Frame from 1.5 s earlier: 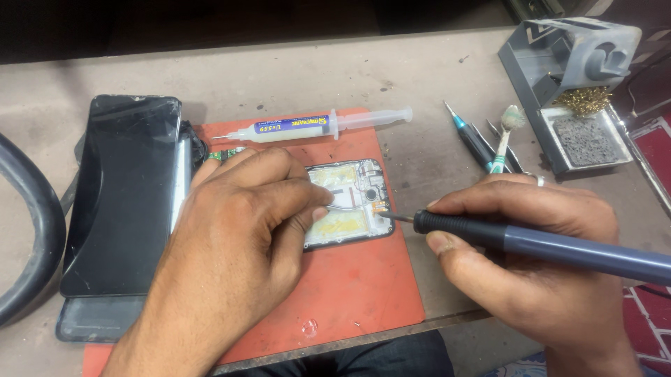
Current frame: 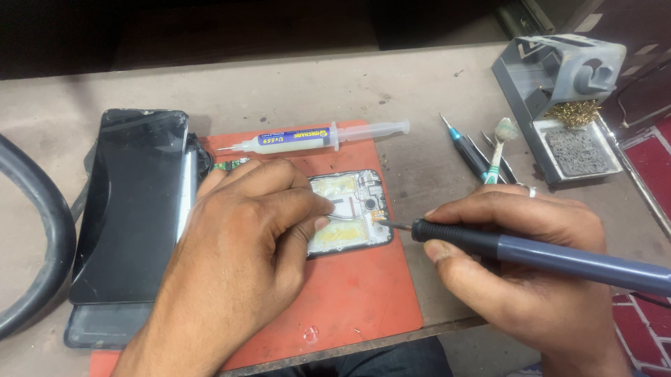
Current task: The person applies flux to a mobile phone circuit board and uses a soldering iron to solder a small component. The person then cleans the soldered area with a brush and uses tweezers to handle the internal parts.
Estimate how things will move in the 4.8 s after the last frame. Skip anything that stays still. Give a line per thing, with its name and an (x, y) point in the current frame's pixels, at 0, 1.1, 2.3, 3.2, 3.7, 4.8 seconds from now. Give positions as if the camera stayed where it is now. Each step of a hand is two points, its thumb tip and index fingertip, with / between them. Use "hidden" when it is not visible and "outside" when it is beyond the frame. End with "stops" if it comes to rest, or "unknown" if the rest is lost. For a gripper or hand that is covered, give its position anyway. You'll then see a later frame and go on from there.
blue soldering iron with black grip: (524, 252) (522, 255) (522, 258) (545, 253) (549, 250) (537, 221)
curved metal tweezers: (333, 218) (331, 220) (330, 221) (327, 210) (240, 156) (314, 215)
left hand: (315, 220)/(321, 217) (312, 223)/(322, 218) (312, 230)/(320, 219) (313, 219)/(317, 210) (236, 169)/(236, 147) (318, 233)/(311, 201)
right hand: (438, 248)/(435, 223) (435, 251)/(434, 226) (434, 253)/(432, 227) (454, 244)/(447, 218) (458, 235)/(455, 203) (445, 213)/(449, 187)

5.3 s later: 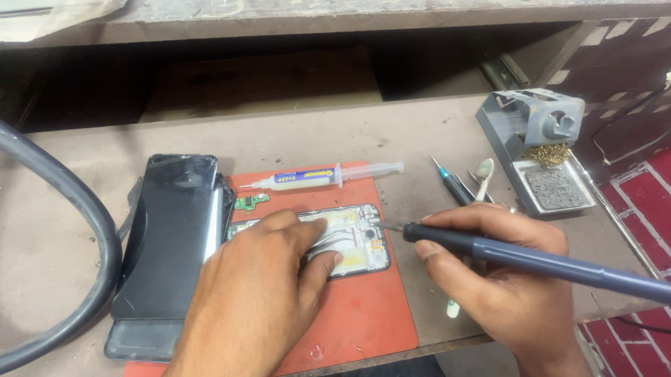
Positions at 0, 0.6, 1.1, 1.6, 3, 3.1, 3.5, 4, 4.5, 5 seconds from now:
blue soldering iron with black grip: (501, 252) (495, 251) (503, 254) (505, 252) (497, 260) (499, 259) (499, 262) (497, 265) stops
curved metal tweezers: (323, 242) (327, 226) (337, 220) (344, 235) stops
left hand: (327, 256)/(316, 242) (332, 238)/(329, 206) (332, 236)/(337, 209) (333, 253)/(338, 226) (336, 245)/(338, 241) stops
right hand: (426, 246)/(426, 220) (424, 245)/(425, 216) (432, 245)/(434, 215) (434, 242)/(437, 212) (427, 256)/(425, 224) (430, 252)/(427, 221) (429, 258)/(425, 229) (429, 260)/(424, 233) stops

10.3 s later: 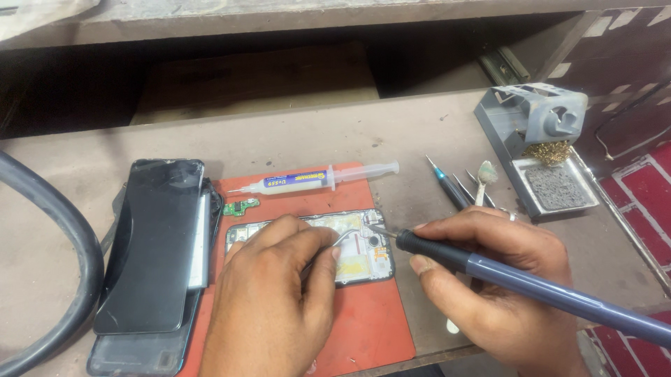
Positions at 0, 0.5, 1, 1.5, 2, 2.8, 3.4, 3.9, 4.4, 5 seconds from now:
blue soldering iron with black grip: (495, 273) (496, 273) (494, 273) (491, 277) (488, 278) (484, 286) stops
right hand: (423, 266)/(418, 234) (424, 265)/(419, 234) (422, 266)/(418, 233) (417, 267)/(413, 239) (417, 270)/(412, 243) (417, 277)/(409, 247) (416, 275)/(411, 245) (421, 279)/(411, 245) (418, 272)/(414, 236) (415, 272)/(410, 241)

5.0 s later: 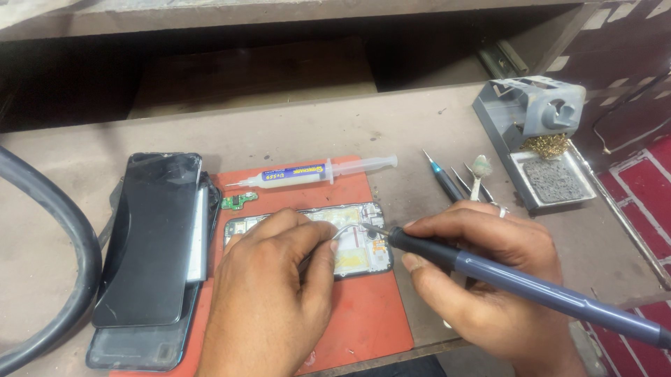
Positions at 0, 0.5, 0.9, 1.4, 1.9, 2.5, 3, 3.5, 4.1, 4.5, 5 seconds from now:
blue soldering iron with black grip: (484, 272) (487, 271) (486, 269) (488, 269) (489, 267) (493, 263) (491, 266) (495, 262) (494, 270) (492, 279) (488, 279)

